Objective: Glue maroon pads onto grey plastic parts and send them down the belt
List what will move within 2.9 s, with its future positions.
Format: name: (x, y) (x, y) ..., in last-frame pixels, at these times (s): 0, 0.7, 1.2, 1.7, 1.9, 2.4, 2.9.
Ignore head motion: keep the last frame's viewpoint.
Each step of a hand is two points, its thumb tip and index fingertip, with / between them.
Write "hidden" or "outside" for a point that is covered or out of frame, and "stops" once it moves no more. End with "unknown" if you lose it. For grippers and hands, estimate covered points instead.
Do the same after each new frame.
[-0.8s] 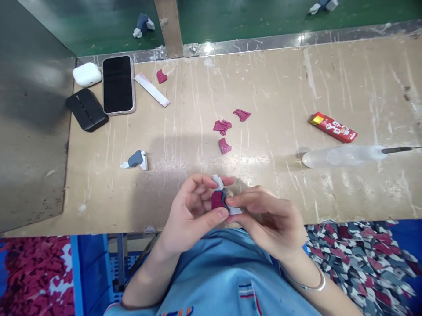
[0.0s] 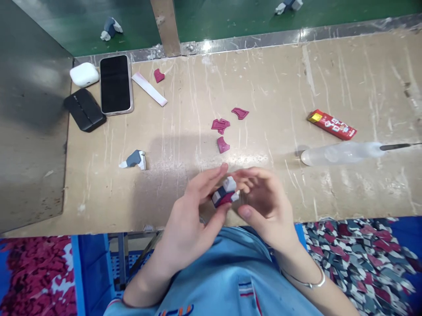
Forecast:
grey plastic part with maroon pad: (225, 192) (231, 194) (236, 190) (240, 197) (239, 198) (249, 205) (315, 188)
left hand: (230, 204)/(226, 174) (236, 205)/(213, 188) (235, 198)/(200, 191) (235, 207)/(210, 189) (240, 215)/(229, 194) (234, 211)/(235, 196) (230, 48)/(231, 49)
right hand: (234, 204)/(238, 177) (235, 198)/(247, 184) (237, 195)/(247, 183) (240, 204)/(258, 171) (238, 206)/(256, 176) (249, 212)/(282, 184) (323, 192)/(351, 190)

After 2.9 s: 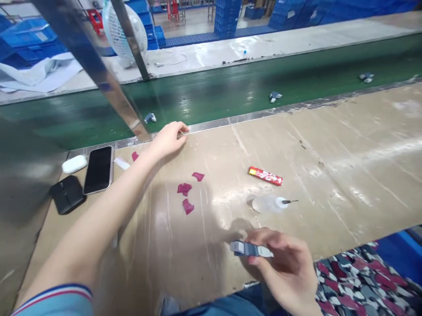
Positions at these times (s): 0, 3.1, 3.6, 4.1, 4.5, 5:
grey plastic part with maroon pad: (251, 250) outside (259, 304) (260, 276) (206, 219) (142, 264)
left hand: (186, 137)/(188, 136) (236, 301)/(236, 312) unknown
right hand: (257, 253)/(271, 250) outside/(301, 311) (248, 304)/(291, 297) (253, 286)/(289, 273) (336, 248)/(353, 245) (159, 200)/(156, 204)

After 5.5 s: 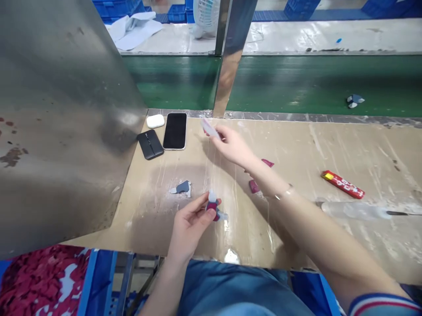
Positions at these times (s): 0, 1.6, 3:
grey plastic part with maroon pad: (214, 207) (253, 227) (257, 236)
white flat strip: (211, 130) (305, 247) (271, 230)
left hand: (216, 207)/(211, 192) (262, 233)/(258, 215) (273, 243)/(271, 224)
right hand: (214, 140)/(207, 141) (296, 247)/(290, 238) (269, 222)/(267, 232)

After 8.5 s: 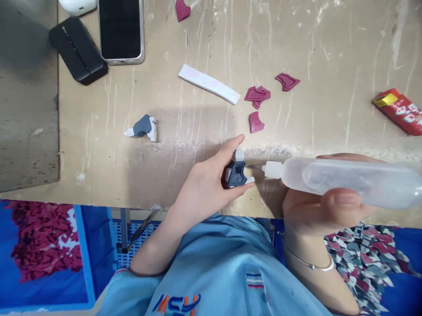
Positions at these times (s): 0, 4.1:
clear glue bottle with needle tip: (346, 180) (413, 153)
small maroon pad: (256, 122) (261, 201)
grey and white plastic part: (237, 172) (236, 181)
left hand: (249, 185)/(246, 135) (251, 202)/(249, 148)
right hand: (342, 183)/(326, 166) (265, 217)/(273, 225)

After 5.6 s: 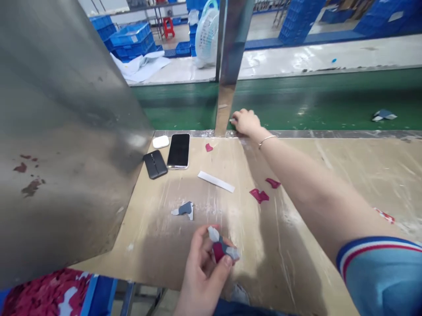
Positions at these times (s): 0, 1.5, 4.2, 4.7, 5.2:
clear glue bottle with needle tip: (380, 237) (380, 237) (380, 237) (380, 237) (401, 244)
grey and white plastic part: (233, 121) (244, 212) stops
grey and white plastic part: (384, 115) (384, 115) hidden hidden (302, 276)
right hand: (230, 121)/(230, 117) (301, 290)/(287, 273) outside outside/(350, 233) (416, 241)/(383, 243)

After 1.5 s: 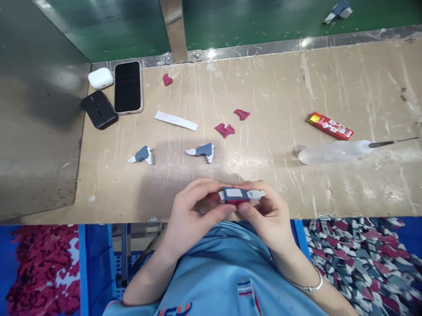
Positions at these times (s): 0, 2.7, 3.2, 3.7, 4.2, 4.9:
clear glue bottle with needle tip: (335, 152) (335, 152) (335, 152) (344, 149) (305, 181) (281, 186)
grey and white plastic part: (339, 11) hidden hidden (232, 189) (225, 191) (222, 184)
right hand: (236, 201)/(232, 192) outside/(325, 213) (417, 173)/(302, 150) (361, 142)/(330, 152) (348, 173)/(278, 170) (265, 191)/(264, 177)

